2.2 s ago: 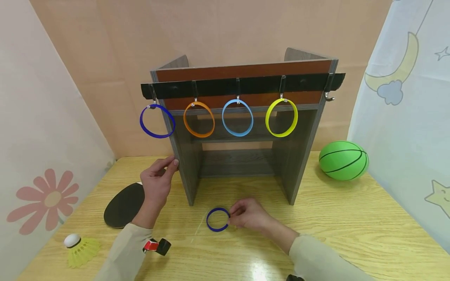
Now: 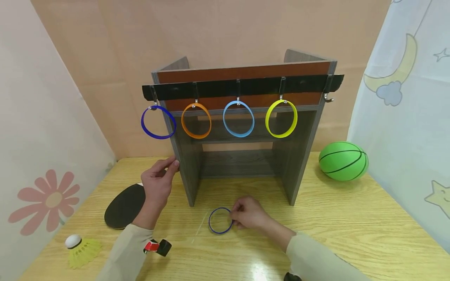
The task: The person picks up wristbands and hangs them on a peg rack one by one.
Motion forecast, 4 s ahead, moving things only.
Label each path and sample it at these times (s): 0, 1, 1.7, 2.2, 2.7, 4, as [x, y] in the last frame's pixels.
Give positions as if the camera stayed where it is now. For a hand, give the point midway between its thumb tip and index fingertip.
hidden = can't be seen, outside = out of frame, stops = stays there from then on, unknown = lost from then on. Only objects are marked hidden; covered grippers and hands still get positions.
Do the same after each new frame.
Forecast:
dark blue wristband: [221, 221] [239, 217] [263, 191] [294, 168] [319, 140] [328, 116]
right hand: [234, 219] [256, 222] [285, 200] [320, 180] [342, 156] [341, 134]

